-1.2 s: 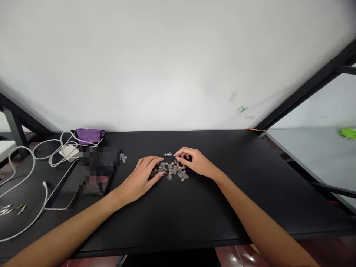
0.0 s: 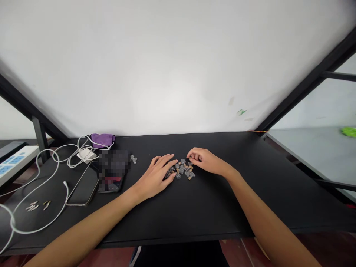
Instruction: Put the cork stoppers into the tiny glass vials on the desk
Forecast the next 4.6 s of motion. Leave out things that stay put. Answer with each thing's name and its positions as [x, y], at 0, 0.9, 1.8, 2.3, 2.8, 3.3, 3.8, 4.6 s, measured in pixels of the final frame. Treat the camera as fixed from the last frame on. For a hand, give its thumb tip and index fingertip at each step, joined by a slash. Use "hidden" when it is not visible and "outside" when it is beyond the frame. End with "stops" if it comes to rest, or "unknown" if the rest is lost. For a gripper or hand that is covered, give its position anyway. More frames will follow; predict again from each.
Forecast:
pile of tiny corked glass vials: [181, 170] [170, 178] [174, 174] [172, 173] [168, 173] [170, 169] stops
tiny glass vial: hidden hidden hidden hidden [171, 165] [173, 165] [182, 172] [182, 172]
tiny cork stopper: hidden hidden hidden hidden hidden [176, 163] [189, 163] [199, 174]
left hand: [174, 173]/[179, 161] [167, 166]/[171, 157] [182, 178]/[179, 158] [180, 174]/[179, 165] [176, 170]/[171, 171] [172, 168]/[174, 167] [178, 175]/[182, 173] [188, 182]/[189, 173]
right hand: [189, 158]/[188, 160] [167, 158]/[164, 152] [178, 159]/[175, 156] [179, 162]/[179, 158] [172, 164]/[171, 162] [177, 163]/[175, 162] [190, 165]/[189, 164] [196, 170]/[196, 172]

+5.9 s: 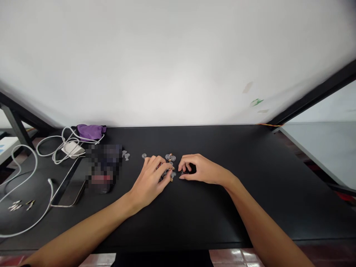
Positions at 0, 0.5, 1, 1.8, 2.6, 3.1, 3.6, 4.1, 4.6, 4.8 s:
tiny glass vial: [174, 174] [183, 172] [184, 170] hidden [185, 176] stops
tiny glass vial: hidden hidden hidden [166, 163] [168, 170] [167, 170] [172, 173] [179, 178] [189, 188] [189, 187]
tiny cork stopper: hidden hidden hidden hidden [171, 172] [171, 172] [175, 173] [191, 165] [201, 174] [200, 174]
left hand: [169, 171]/[173, 170] [173, 174]/[176, 172] [170, 171]/[173, 172] [164, 167]/[168, 167] [171, 174]/[173, 170] [170, 173]/[173, 169] [175, 174]/[173, 172] [178, 182]/[179, 178] [187, 190]/[193, 189] [187, 189]/[193, 185]
right hand: [180, 178]/[181, 174] [193, 180]/[195, 177] [187, 172]/[190, 168] [176, 184]/[174, 175] [173, 176]/[172, 170] [170, 174]/[170, 170] [178, 175]/[177, 171] [192, 167]/[190, 164] [204, 176]/[201, 175] [205, 175]/[201, 175]

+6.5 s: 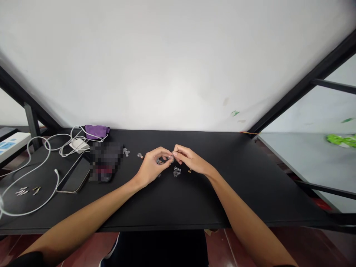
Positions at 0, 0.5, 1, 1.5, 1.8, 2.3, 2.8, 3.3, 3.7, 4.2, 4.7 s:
tiny glass vial: [171, 157] [182, 176] [180, 180] stops
tiny cork stopper: [174, 155] [188, 153] [190, 165] stops
tiny glass vial: hidden hidden hidden [171, 161] [171, 160] [170, 157] [169, 154] [167, 156] [170, 155] [171, 154] [177, 162]
tiny cork stopper: hidden hidden hidden hidden hidden [173, 157] [172, 154] [170, 155] [173, 154] [182, 151] [189, 163]
left hand: [174, 159]/[173, 156] [182, 180]/[185, 176] [181, 182]/[184, 182] [169, 162]/[171, 162] [171, 163]/[175, 160] [164, 157]/[169, 156] [169, 156]/[170, 155] [168, 158]/[172, 156] [170, 157]/[173, 155] [171, 156]/[172, 155] [177, 161]/[178, 161]
right hand: [173, 152]/[178, 159] [188, 153]/[191, 156] [192, 166]/[192, 165] [182, 152]/[185, 157] [178, 153]/[180, 157] [173, 158]/[174, 157] [172, 156]/[170, 155] [170, 158]/[172, 154] [173, 153]/[174, 154] [182, 148]/[182, 148] [189, 164]/[188, 165]

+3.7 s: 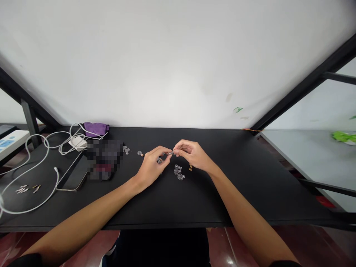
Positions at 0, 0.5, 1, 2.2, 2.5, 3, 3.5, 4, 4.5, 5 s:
tiny glass vial: [171, 153] [171, 152] [177, 160] [177, 162] [177, 162] [177, 162] [177, 162] [177, 162] [177, 162] hidden
tiny cork stopper: [174, 152] [183, 149] [189, 161] [183, 163] [183, 163] [185, 162] [189, 161] stops
tiny glass vial: hidden hidden hidden [163, 152] [164, 152] [166, 152] [173, 158] [171, 156] [170, 156] [175, 164]
tiny cork stopper: hidden hidden hidden hidden hidden [170, 151] [176, 158] [175, 154] [187, 152] [190, 158]
left hand: [170, 155]/[173, 153] [171, 154]/[172, 153] [177, 159]/[178, 159] [165, 152]/[165, 151] [165, 155]/[166, 151] [167, 154]/[169, 152] [173, 161]/[176, 158] [172, 160]/[175, 156] [170, 159]/[174, 155] [175, 167]/[179, 164]
right hand: [174, 151]/[175, 152] [182, 146]/[183, 146] [190, 162]/[189, 163] [178, 146]/[180, 151] [180, 154]/[182, 155] [185, 162]/[186, 162] [187, 158]/[187, 157] [175, 153]/[178, 159] [187, 153]/[191, 154] [192, 161]/[192, 159]

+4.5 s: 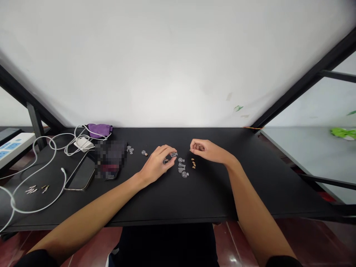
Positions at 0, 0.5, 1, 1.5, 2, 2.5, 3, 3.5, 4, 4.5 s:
tiny glass vial: [174, 154] [179, 162] [180, 162] [177, 161] [177, 160] [181, 160] [181, 158] [181, 158] hidden hidden
tiny cork stopper: [191, 150] [193, 156] [195, 157] [194, 158] [194, 158] [194, 158] [194, 158] [194, 158] hidden hidden
left hand: [174, 157]/[178, 153] [179, 165]/[183, 162] [179, 165]/[183, 163] [179, 164]/[179, 160] [177, 162]/[180, 159] [182, 163]/[185, 160] [173, 165]/[169, 161] [171, 167]/[169, 166] [176, 158]/[174, 159] [176, 157]/[176, 157]
right hand: [190, 151]/[194, 152] [195, 158]/[195, 157] [196, 158]/[196, 158] [187, 150]/[189, 153] [189, 149]/[188, 152] [189, 148]/[189, 151] [189, 148]/[189, 151] [187, 150]/[188, 153] [177, 154]/[179, 159] [176, 155]/[180, 159]

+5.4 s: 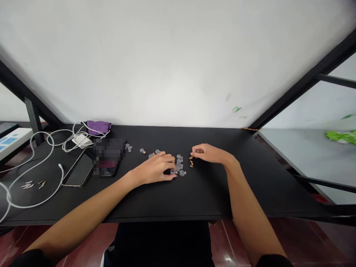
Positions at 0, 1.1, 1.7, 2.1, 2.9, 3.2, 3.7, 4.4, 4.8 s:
tiny glass vial: [174, 172] [179, 179] [184, 178] stops
tiny corked glass vial: hidden hidden hidden [162, 164] [176, 168] [176, 165] [176, 162] [174, 157] [174, 156]
left hand: [176, 175]/[174, 173] [180, 184]/[177, 179] [185, 184]/[184, 177] [163, 171]/[165, 163] [176, 172]/[176, 169] [177, 171]/[177, 166] [177, 167]/[176, 161] [176, 159]/[176, 159] [175, 160]/[175, 157]
right hand: [191, 154]/[200, 157] [191, 151]/[196, 155] [190, 150]/[196, 155] [190, 150]/[197, 154] [187, 146]/[191, 152] [185, 147]/[188, 151] [183, 145]/[186, 149] [181, 148]/[184, 151] [181, 148]/[184, 152]

